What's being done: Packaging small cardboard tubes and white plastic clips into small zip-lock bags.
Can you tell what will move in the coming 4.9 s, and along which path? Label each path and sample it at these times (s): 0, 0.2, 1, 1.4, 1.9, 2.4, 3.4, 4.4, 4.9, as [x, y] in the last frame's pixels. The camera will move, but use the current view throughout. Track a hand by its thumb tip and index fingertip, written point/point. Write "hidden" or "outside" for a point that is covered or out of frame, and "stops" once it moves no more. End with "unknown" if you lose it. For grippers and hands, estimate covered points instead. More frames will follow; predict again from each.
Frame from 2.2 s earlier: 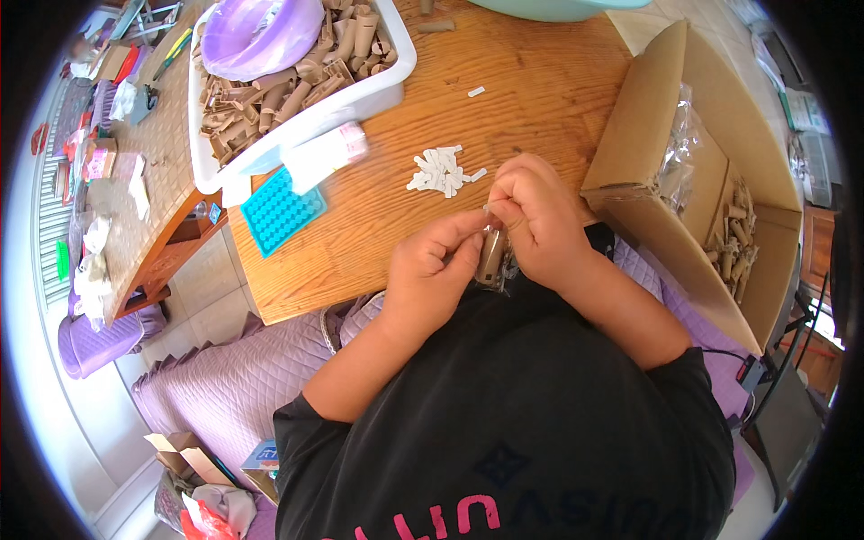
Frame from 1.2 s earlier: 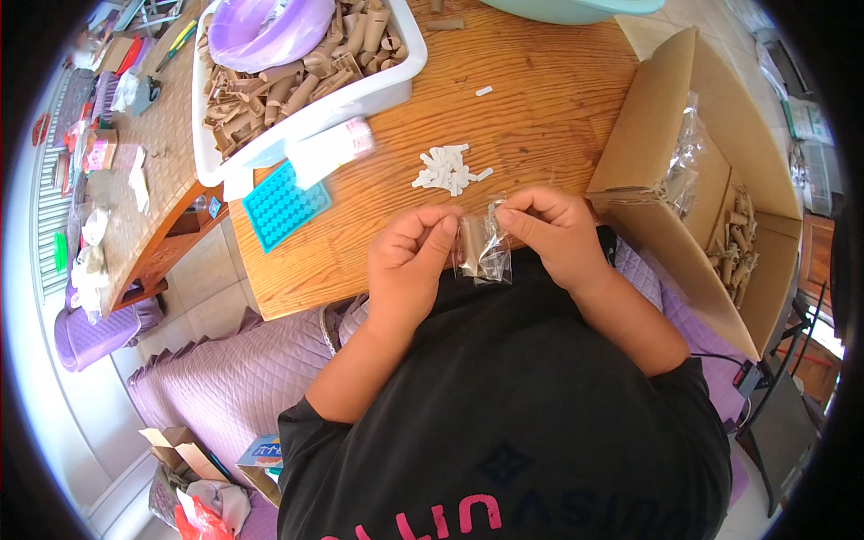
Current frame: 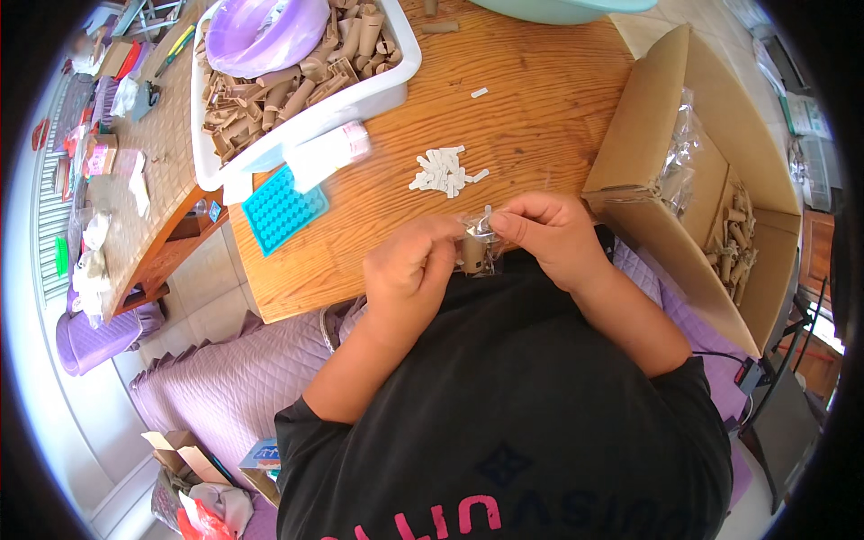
clear plastic bag with cardboard tube: [477, 247] [479, 239] [726, 211] [673, 191] [673, 191] [673, 191] hidden hidden hidden
brown cardboard tube piece: hidden hidden hidden hidden [778, 207] [519, 247] [490, 246] [486, 240] [489, 220]
small clear plastic bag: hidden hidden hidden hidden hidden hidden hidden [297, 177] [415, 228]
left hand: [447, 231]/[457, 229] [440, 211]/[455, 210] [471, 234]/[476, 255] [471, 212]/[477, 230] [469, 203]/[473, 211] [508, 244]/[510, 221] [477, 259]/[476, 219] [285, 180]/[274, 179] [380, 212]/[374, 219]
right hand: [497, 217]/[487, 221] [501, 216]/[495, 221] [766, 219]/[757, 212] [749, 193]/[744, 181] [782, 191]/[786, 180] [512, 280]/[530, 238] [518, 239]/[505, 219] [506, 250]/[497, 220] [508, 234]/[503, 198]

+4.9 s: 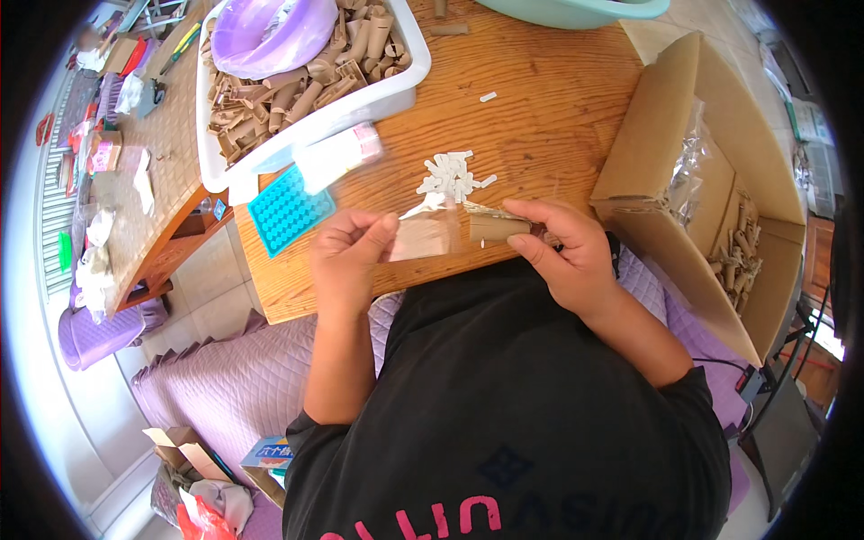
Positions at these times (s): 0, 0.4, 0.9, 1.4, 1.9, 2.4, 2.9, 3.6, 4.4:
brown cardboard tube piece: [498, 227] [497, 227] [495, 236] [491, 256] [480, 251] [484, 258] [473, 262] [474, 254] [478, 256]
small clear plastic bag: [424, 232] [434, 229] [460, 243] [479, 257] stops
left hand: [388, 216]/[383, 223] [408, 215]/[404, 226] [438, 234]/[432, 232] [488, 280]/[489, 262] [494, 252]/[497, 239] [476, 228]/[490, 216] [466, 241]/[478, 231] [458, 238]/[467, 225] [454, 234]/[455, 224]
right hand: [517, 241]/[513, 205] [519, 242]/[515, 208] [525, 239]/[513, 212] [513, 265]/[501, 240] [509, 254]/[510, 241] [508, 230]/[515, 218] [550, 178]/[546, 179] [539, 184]/[537, 182] [501, 228]/[497, 229]

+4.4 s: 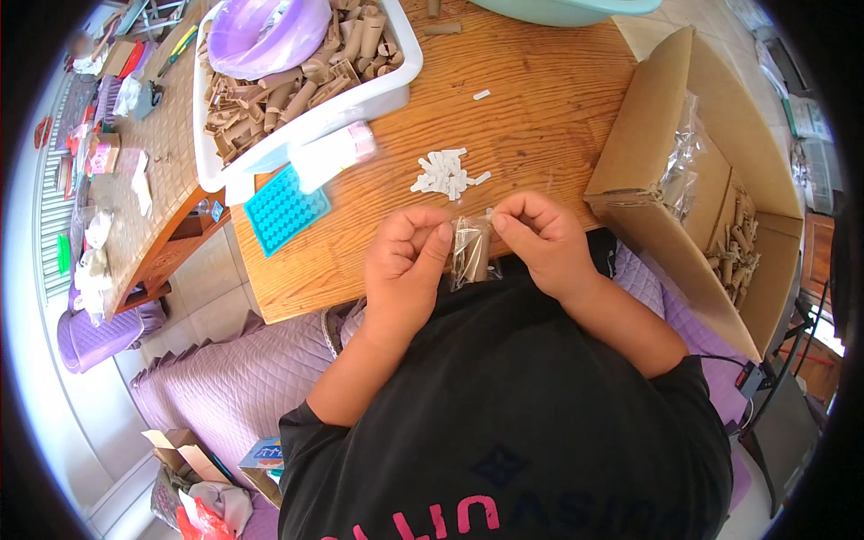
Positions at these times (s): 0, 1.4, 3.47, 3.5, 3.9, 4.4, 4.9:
brown cardboard tube piece: [474, 254] [662, 196] hidden hidden hidden hidden hidden
small clear plastic bag: [473, 251] [663, 198] hidden hidden hidden hidden hidden
brown cardboard tube piece: hidden hidden [470, 239] [470, 241] [471, 240] [470, 241] [495, 196]
small clear plastic bag: hidden hidden hidden hidden hidden [310, 175] [424, 222]
left hand: [447, 230]/[448, 221] [447, 210]/[449, 194] [467, 235]/[478, 248] [465, 237]/[477, 250] [311, 160]/[283, 172] [282, 176]/[277, 176] [403, 226]/[397, 230]
right hand: [494, 224]/[491, 225] [731, 255]/[732, 245] [503, 238]/[488, 205] [501, 240]/[486, 208] [501, 243]/[490, 216] [498, 245]/[487, 219] [520, 213]/[516, 179]

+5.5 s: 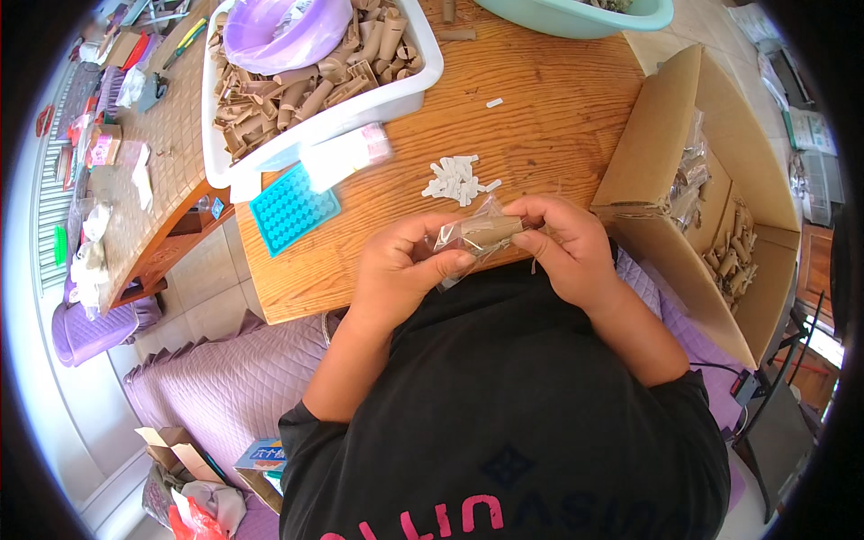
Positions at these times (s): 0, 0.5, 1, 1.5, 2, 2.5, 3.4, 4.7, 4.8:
brown cardboard tube piece: [490, 231] [493, 235] [481, 239] [485, 245] [489, 271] [479, 258] [484, 262] [458, 249] [461, 253]
small clear plastic bag: [471, 240] [476, 245] [477, 255] [485, 254] [488, 283] [479, 262] [486, 260] [459, 243] [462, 247]
left hand: [465, 253]/[459, 228] [475, 248]/[473, 226] [483, 255]/[481, 215] [488, 253]/[484, 212] [490, 274]/[508, 242] [484, 257]/[486, 213] [479, 219]/[494, 216] [435, 228]/[438, 217] [439, 231]/[441, 221]
right hand: [520, 238]/[514, 211] [520, 238]/[511, 216] [511, 244]/[504, 229] [516, 240]/[512, 237] [535, 232]/[537, 225] [518, 263]/[519, 250] [518, 247]/[520, 240] [521, 194]/[512, 192] [496, 216]/[488, 210]

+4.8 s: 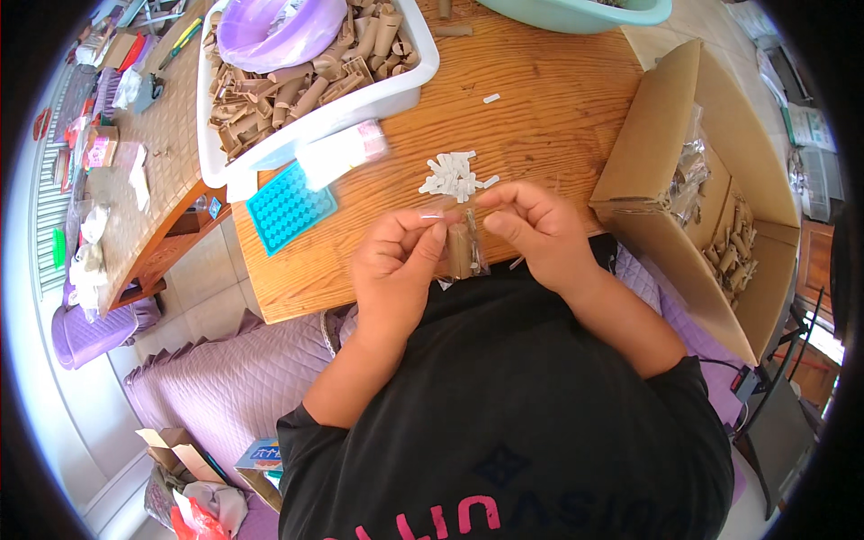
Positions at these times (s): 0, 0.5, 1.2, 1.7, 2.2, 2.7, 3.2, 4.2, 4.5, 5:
brown cardboard tube piece: [459, 250] [468, 256] [494, 257] [676, 168] hidden hidden hidden hidden hidden hidden
small clear plastic bag: [460, 244] [473, 256] [491, 254] [679, 177] [679, 177] hidden hidden hidden hidden hidden
brown cardboard tube piece: hidden hidden hidden [708, 179] [751, 159] [494, 239] [409, 217] [468, 231] [479, 222] [482, 224]
left hand: [436, 228]/[438, 218] [440, 231]/[447, 225] [440, 214]/[430, 181] [444, 206]/[449, 187] [465, 208]/[466, 186] [492, 270]/[478, 194] [382, 210]/[387, 186] [455, 244]/[442, 215] [390, 210]/[384, 195] [321, 157]/[301, 169]
right hand: [493, 213]/[485, 206] [494, 217]/[485, 218] [530, 249]/[527, 245] [741, 151]/[741, 150] [744, 179]/[745, 183] [513, 268]/[535, 248] [517, 217]/[497, 187] [491, 245]/[480, 214] [498, 233]/[487, 212] [506, 234]/[501, 212]

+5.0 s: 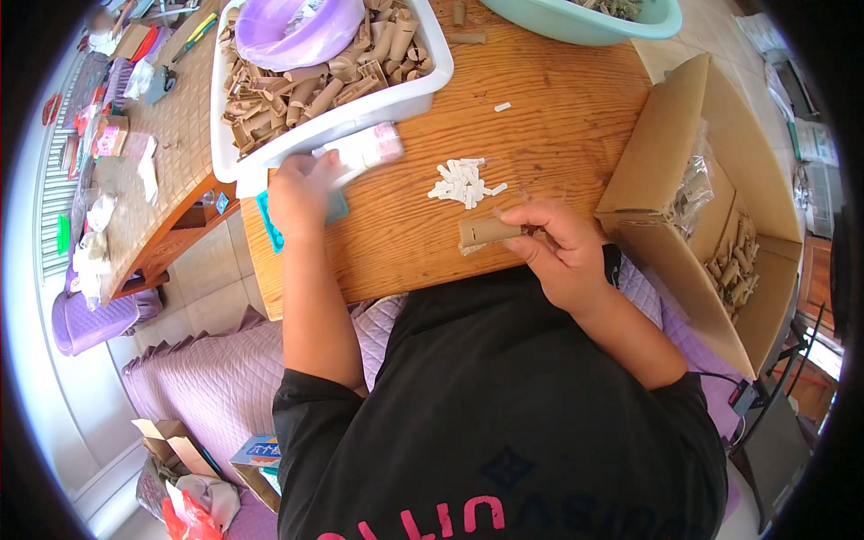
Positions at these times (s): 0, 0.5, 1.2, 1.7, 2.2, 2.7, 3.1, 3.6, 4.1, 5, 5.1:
brown cardboard tube piece: [490, 231] [496, 224] [500, 210] [488, 244] [490, 241] [491, 249] [493, 254] [477, 266] [481, 265] [476, 273] [476, 273]
small clear plastic bag: hidden [309, 185] [456, 240] [481, 258] [485, 263] [494, 266] [497, 274] [487, 262] [486, 259] [481, 274] [482, 274]
left hand: [332, 157]/[311, 168] [292, 195]/[293, 191] [430, 248]/[422, 245] [471, 268]/[466, 247] [488, 267]/[491, 243] [496, 271]/[495, 248] [499, 272]/[498, 253] [487, 248]/[488, 229] [474, 232]/[487, 224] [473, 248]/[481, 229] [475, 250]/[483, 230]
right hand: [513, 241]/[509, 220] [512, 240]/[510, 215] [522, 229]/[525, 200] [513, 242]/[508, 221] [519, 242]/[519, 226] [519, 244]/[521, 234] [514, 248]/[511, 236] [514, 249]/[500, 229] [512, 224]/[507, 208] [486, 240]/[496, 225] [484, 237]/[494, 225]

